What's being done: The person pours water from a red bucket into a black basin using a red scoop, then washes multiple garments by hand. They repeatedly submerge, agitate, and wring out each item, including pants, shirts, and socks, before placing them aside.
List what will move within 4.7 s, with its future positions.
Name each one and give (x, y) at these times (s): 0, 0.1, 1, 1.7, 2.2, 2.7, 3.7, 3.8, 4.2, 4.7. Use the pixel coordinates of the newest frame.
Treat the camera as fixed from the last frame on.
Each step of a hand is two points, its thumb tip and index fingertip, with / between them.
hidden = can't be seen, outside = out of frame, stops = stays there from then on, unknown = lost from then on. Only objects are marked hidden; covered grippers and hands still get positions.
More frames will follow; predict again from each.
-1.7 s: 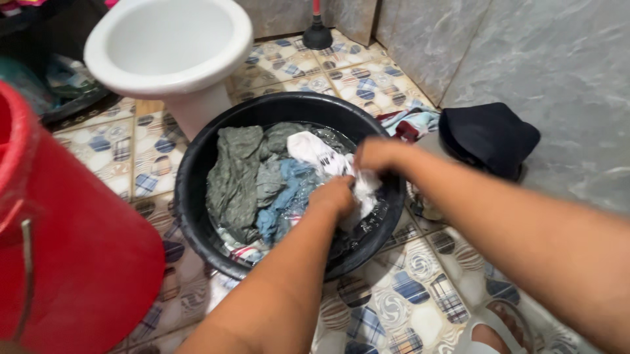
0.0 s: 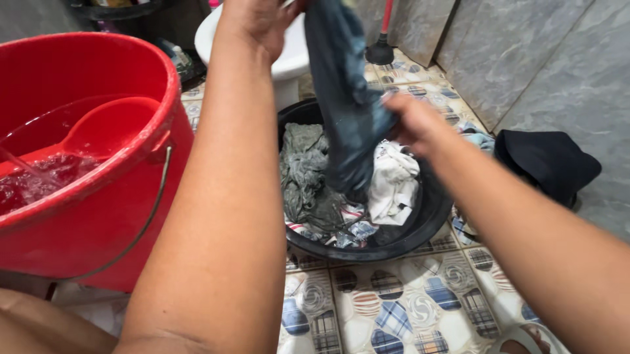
blue shirt: (345, 103) (356, 95) (364, 162) (372, 138) (319, 137) (357, 114) (356, 162) (354, 153) (346, 158) (348, 160)
right hand: (383, 98)/(379, 102) (407, 67)/(400, 74) (365, 199)/(361, 191) (403, 129)/(390, 143) (311, 105)/(314, 105) (424, 65)/(423, 83) (402, 164)/(389, 153) (412, 140)/(394, 131) (365, 159)/(362, 156) (372, 160)/(367, 158)

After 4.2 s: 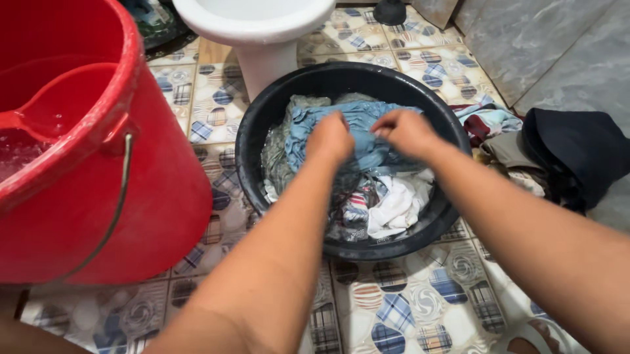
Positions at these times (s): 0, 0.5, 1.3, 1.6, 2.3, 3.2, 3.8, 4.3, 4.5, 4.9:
blue shirt: (356, 133) (358, 135) (363, 146) (363, 146) (402, 71) (373, 157) (348, 145) (378, 151) (384, 130) (448, 7)
white garment: (398, 204) (398, 204) (398, 204) (407, 207) (422, 202) stops
left hand: (342, 133)/(341, 126) (361, 154)/(354, 144) (346, 113)/(331, 100) (396, 174)/(396, 165) unknown
right hand: (377, 134)/(373, 129) (385, 135)/(380, 133) (400, 138)/(396, 132) (400, 177)/(397, 172) (441, 79)/(439, 78) (410, 170)/(387, 127) (377, 184)/(377, 158) (414, 169)/(420, 148) (448, 119)/(449, 109) outside

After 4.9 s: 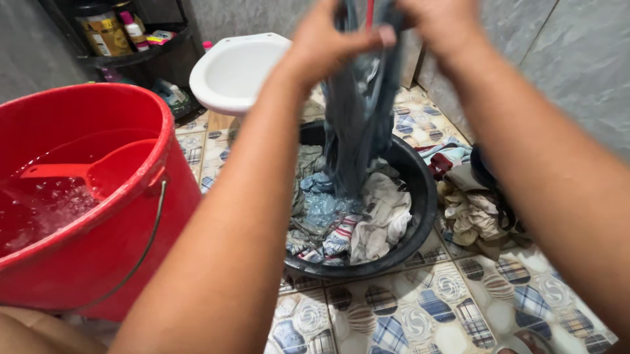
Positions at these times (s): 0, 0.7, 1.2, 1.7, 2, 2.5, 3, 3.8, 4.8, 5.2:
blue shirt: (359, 103) (377, 125) (315, 126) (364, 137) (382, 124) (338, 131) (310, 167) (485, 122) (446, 158) (446, 158)
red-striped patterned garment: (333, 239) (333, 239) (333, 239) (333, 239) (333, 239) (333, 239) (333, 239) hidden (349, 214) (331, 129)
left hand: (376, 45)/(353, 5) (372, 71)/(380, 80) (291, 132)/(320, 143) (381, 97)/(359, 97) (364, 97)/(368, 101) (339, 122)/(357, 120) (318, 146)/(327, 154) (435, 110)/(434, 119) (359, 206)/(346, 206) (335, 71)/(336, 72)
right hand: (392, 14)/(393, 10) (355, 187)/(356, 177) (328, 87)/(319, 90) (390, 139)/(350, 159) (419, 86)/(392, 93) (338, 90)/(333, 91) (299, 170)/(303, 164) (500, 104)/(507, 104) (378, 205)/(367, 195) (368, 129)/(359, 125)

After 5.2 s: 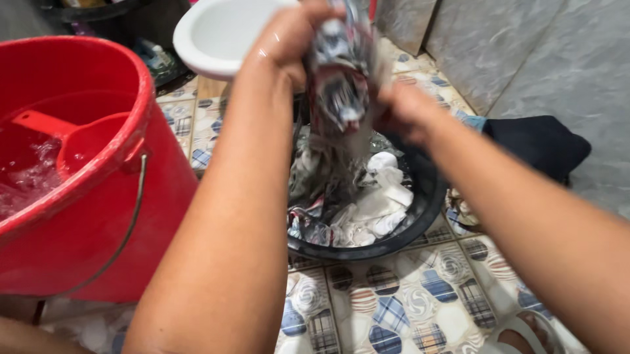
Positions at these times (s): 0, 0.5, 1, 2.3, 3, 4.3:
red-striped patterned garment: (342, 84) (319, 134) (331, 193) (354, 142) (376, 84) (369, 127)
left hand: (336, 24)/(337, 26) (308, 126)/(294, 110) (341, 187)/(342, 192) (375, 55)/(373, 72) (282, 102)/(294, 95) (401, 71)/(373, 38)
right hand: (371, 96)/(360, 91) (359, 129)/(356, 119) (368, 166)/(363, 165) (376, 99)/(373, 95) (477, 28)/(461, 24) (390, 88)/(371, 91)

